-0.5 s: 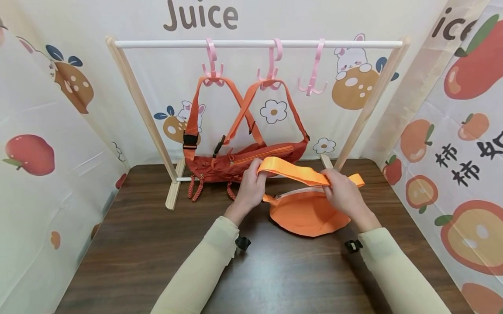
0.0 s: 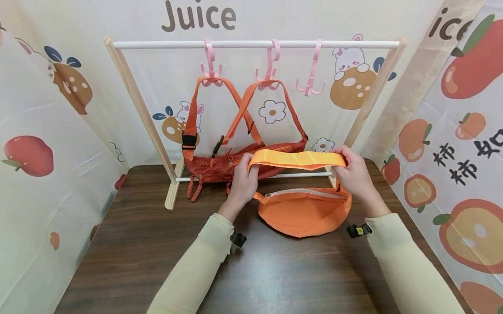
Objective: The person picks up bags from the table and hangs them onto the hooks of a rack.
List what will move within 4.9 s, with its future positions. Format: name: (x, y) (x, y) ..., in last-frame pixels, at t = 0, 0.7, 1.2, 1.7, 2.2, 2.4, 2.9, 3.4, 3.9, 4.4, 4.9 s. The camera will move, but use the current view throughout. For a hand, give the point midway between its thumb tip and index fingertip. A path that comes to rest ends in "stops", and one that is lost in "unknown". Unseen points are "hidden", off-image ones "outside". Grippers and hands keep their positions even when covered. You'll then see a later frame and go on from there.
bright orange waist bag with white zipper: (304, 213) (297, 214) (297, 214) (301, 210) (296, 187) (294, 179) (299, 174) (297, 173) (293, 175) stops
left hand: (260, 160) (261, 145) (287, 131) (290, 119) (291, 102) (292, 94) (295, 80) (294, 84) (292, 91) (289, 103) (285, 111)
right hand: (332, 157) (323, 134) (317, 126) (319, 117) (327, 94) (329, 83) (336, 70) (330, 75) (327, 80) (326, 87) (321, 95)

